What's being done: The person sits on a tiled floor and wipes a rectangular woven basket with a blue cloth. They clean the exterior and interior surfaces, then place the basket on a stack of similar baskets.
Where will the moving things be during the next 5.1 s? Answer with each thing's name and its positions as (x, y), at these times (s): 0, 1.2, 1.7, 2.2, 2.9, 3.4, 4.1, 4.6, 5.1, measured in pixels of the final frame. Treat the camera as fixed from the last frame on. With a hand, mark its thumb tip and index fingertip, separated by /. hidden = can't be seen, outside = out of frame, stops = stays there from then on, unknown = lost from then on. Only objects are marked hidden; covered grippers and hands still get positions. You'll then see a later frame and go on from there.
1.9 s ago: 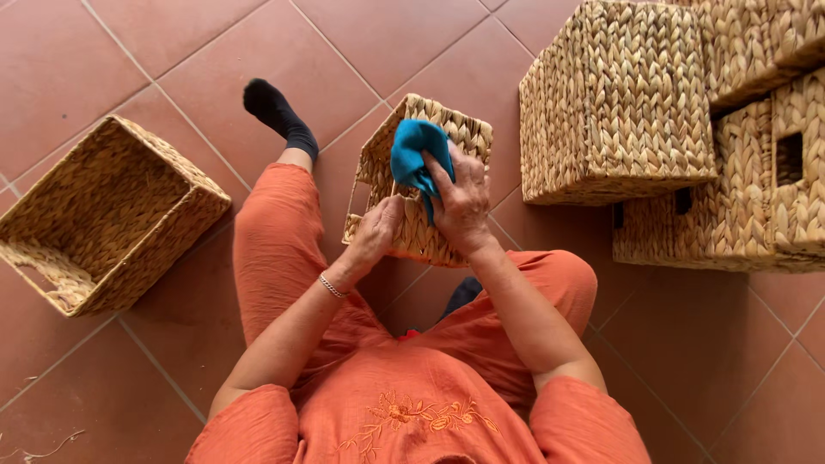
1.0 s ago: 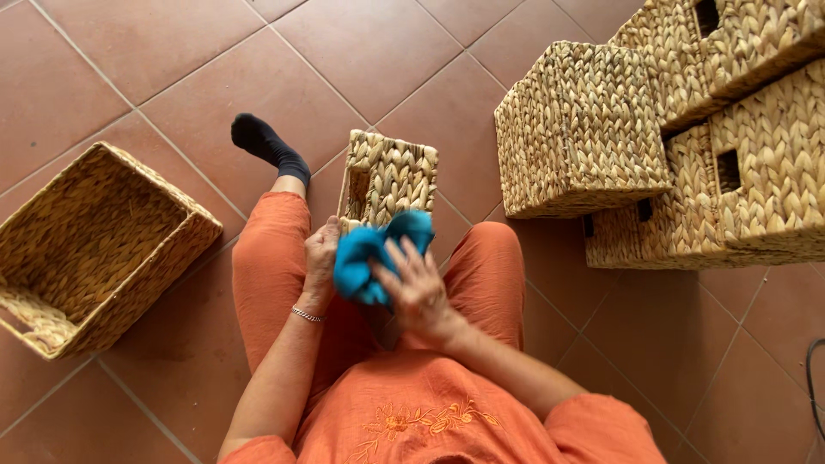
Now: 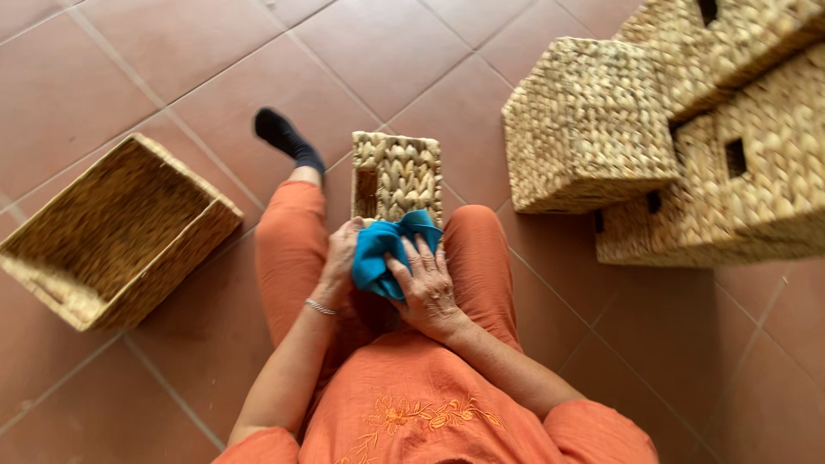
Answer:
small rectangular woven basket: (397, 204) (398, 188) (402, 192) (401, 203) (409, 197) (413, 185) (419, 190) (428, 212) (467, 171)
blue cloth: (391, 254) (396, 209) (400, 221) (411, 149) (409, 133) (429, 228) (446, 238) (451, 260) (511, 195)
left hand: (359, 213)/(377, 219) (355, 209)/(379, 218) (353, 213)/(381, 224) (358, 216)/(380, 225) (366, 213)/(386, 219) (373, 210)/(395, 216) (380, 217)/(400, 219) (400, 157)/(408, 168) (435, 207)/(441, 212)
right hand: (388, 288)/(388, 252) (381, 241)/(387, 194) (408, 247)/(395, 213) (393, 164)/(402, 129) (393, 141)/(407, 114) (424, 249)/(420, 227) (441, 269)/(432, 239) (459, 285)/(451, 263) (508, 201)/(522, 186)

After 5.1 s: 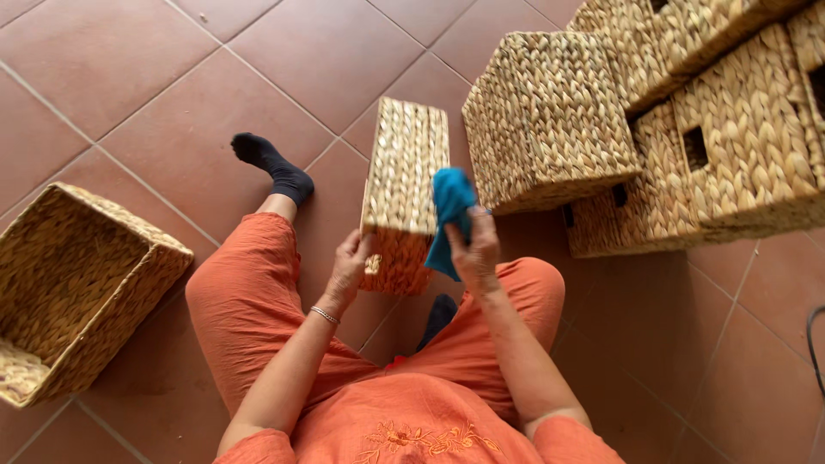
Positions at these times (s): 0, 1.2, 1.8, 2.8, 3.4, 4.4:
small rectangular woven basket: (404, 193) (378, 210) (379, 213) (387, 199) (389, 209) (386, 208)
blue cloth: (450, 219) (379, 150) (383, 138) (371, 227) (386, 163) (369, 225)
left hand: (372, 236)/(380, 239) (338, 228)/(340, 244) (334, 225)/(343, 231) (332, 238)/(351, 243) (338, 242)/(355, 259) (334, 227)/(350, 242)
right hand: (447, 225)/(461, 208) (377, 165)/(366, 135) (359, 155)/(371, 118) (370, 272)/(360, 233) (375, 187)/(372, 162) (374, 238)/(364, 212)

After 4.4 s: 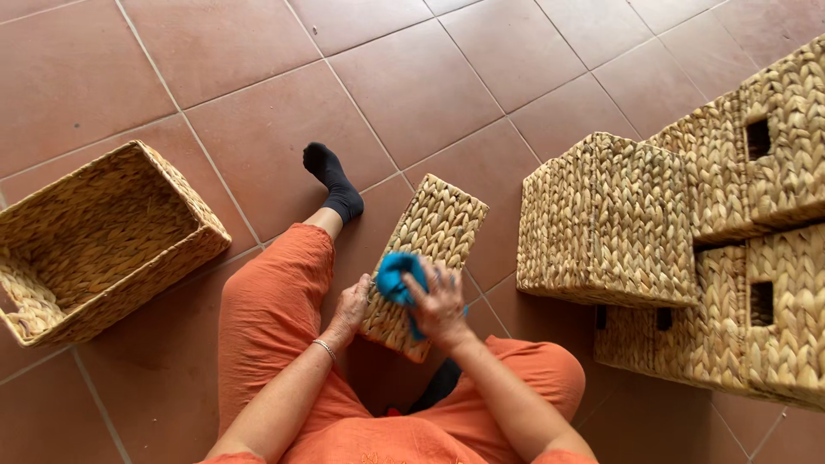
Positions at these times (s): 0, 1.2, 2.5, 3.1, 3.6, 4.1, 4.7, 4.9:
small rectangular woven basket: (423, 266) (415, 267) (420, 270) (431, 263) (434, 273) (427, 268) (435, 285) (450, 257)
blue cloth: (405, 284) (415, 249) (461, 194) (408, 290) (412, 280) (463, 216) (497, 205) (519, 213)
left hand: (367, 270)/(376, 287) (350, 263)/(369, 279) (367, 272)/(376, 290) (364, 283)/(377, 292) (360, 286)/(379, 301) (366, 288)/(375, 309) (382, 305)/(383, 308) (392, 292)/(394, 289)
right hand: (405, 297)/(404, 270) (398, 261)/(408, 233) (447, 207)/(454, 176) (415, 311)/(398, 285) (395, 302)/(403, 276) (450, 216)/(462, 185) (488, 209)/(512, 186) (504, 237)/(532, 214)

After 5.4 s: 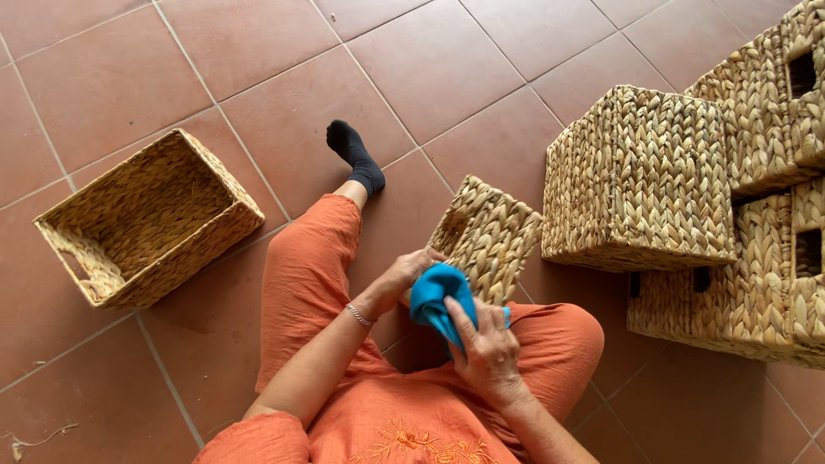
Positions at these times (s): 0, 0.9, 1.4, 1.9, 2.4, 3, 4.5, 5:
blue cloth: (447, 300) (468, 271) (499, 174) (468, 253) (485, 204) (529, 185) (522, 191) (456, 268)
left hand: (422, 243)/(441, 259) (440, 239)/(452, 242) (438, 230)/(452, 241) (447, 227)/(464, 233) (444, 225)/(456, 243) (447, 254)/(453, 268) (443, 234)/(452, 254) (421, 227)/(449, 245)
right hand: (453, 332)/(449, 298) (451, 301)/(455, 266) (478, 181)/(499, 150) (455, 276)/(464, 243) (480, 227)/(489, 197) (524, 198)/(536, 177) (514, 196)/(534, 165) (449, 300)/(441, 266)

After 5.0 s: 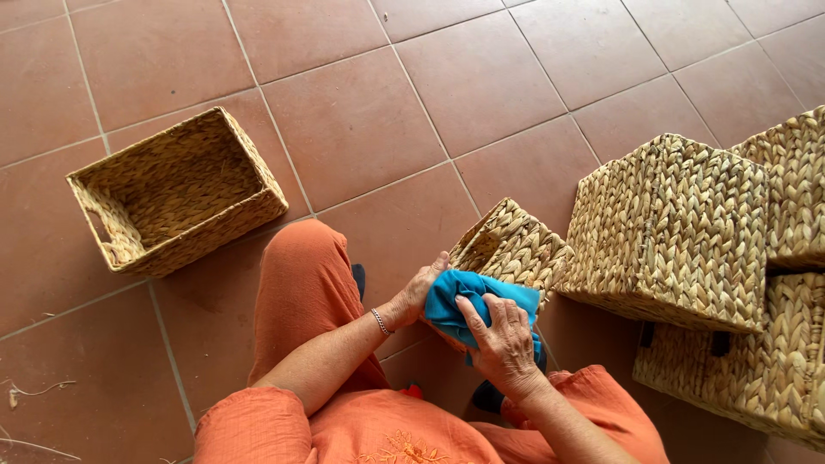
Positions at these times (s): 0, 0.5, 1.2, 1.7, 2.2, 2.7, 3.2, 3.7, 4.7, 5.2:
small rectangular woven basket: (503, 271) (489, 288) (491, 293) (496, 294) (491, 288) (500, 306) (496, 297) (496, 281) (442, 334) (493, 287)
blue cloth: (474, 303) (522, 244) (534, 235) (513, 262) (468, 321) (556, 256) (526, 278) (463, 320) (505, 281) (516, 277)
left hand: (443, 251)/(468, 273) (443, 258)/(461, 285) (440, 268)/(457, 294) (443, 273)/(457, 296) (422, 260)/(442, 283) (454, 285)/(456, 307) (448, 275)/(457, 285) (443, 265)/(450, 276) (461, 267)/(453, 288) (461, 261)/(452, 279)
right hand: (463, 333)/(461, 299) (517, 256)/(532, 230) (529, 252)/(549, 221) (516, 273)/(521, 245) (454, 342)/(460, 305) (550, 268)/(575, 242) (526, 283)/(529, 259) (461, 334)/(453, 304) (499, 281)/(511, 262) (508, 284)/(535, 250)

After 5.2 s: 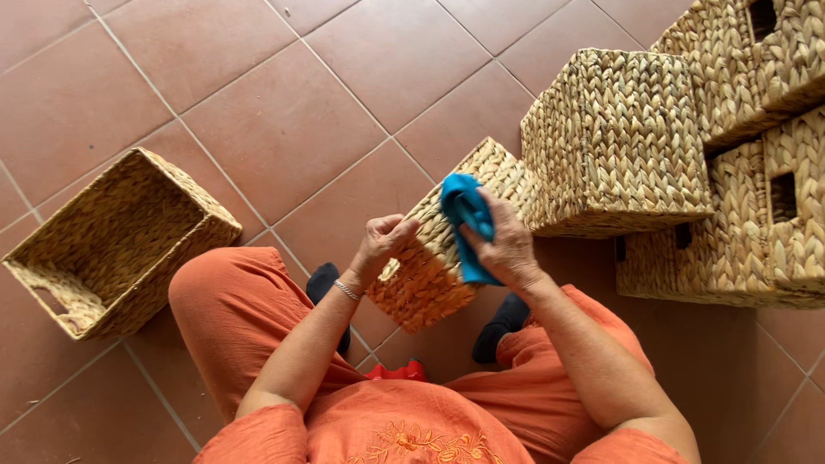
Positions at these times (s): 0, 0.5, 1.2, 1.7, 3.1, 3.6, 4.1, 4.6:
small rectangular woven basket: (451, 238) (437, 241) (434, 237) stops
blue cloth: (468, 222) (412, 254) (401, 249) (393, 257) (408, 224) (480, 172) (390, 257) (404, 231)
left hand: (412, 222)/(411, 243) (374, 239)/(372, 250) (371, 232)/(372, 251) (362, 222)/(374, 240) (344, 212)/(369, 229) (362, 217)/(372, 237) (354, 216)/(370, 230) (335, 215)/(366, 229)
right hand: (462, 230)/(478, 190) (427, 266)/(400, 247) (418, 260)/(389, 242) (407, 271)/(384, 243) (413, 241)/(405, 210) (471, 186)/(488, 148) (407, 269)/(383, 248) (413, 253)/(397, 217)

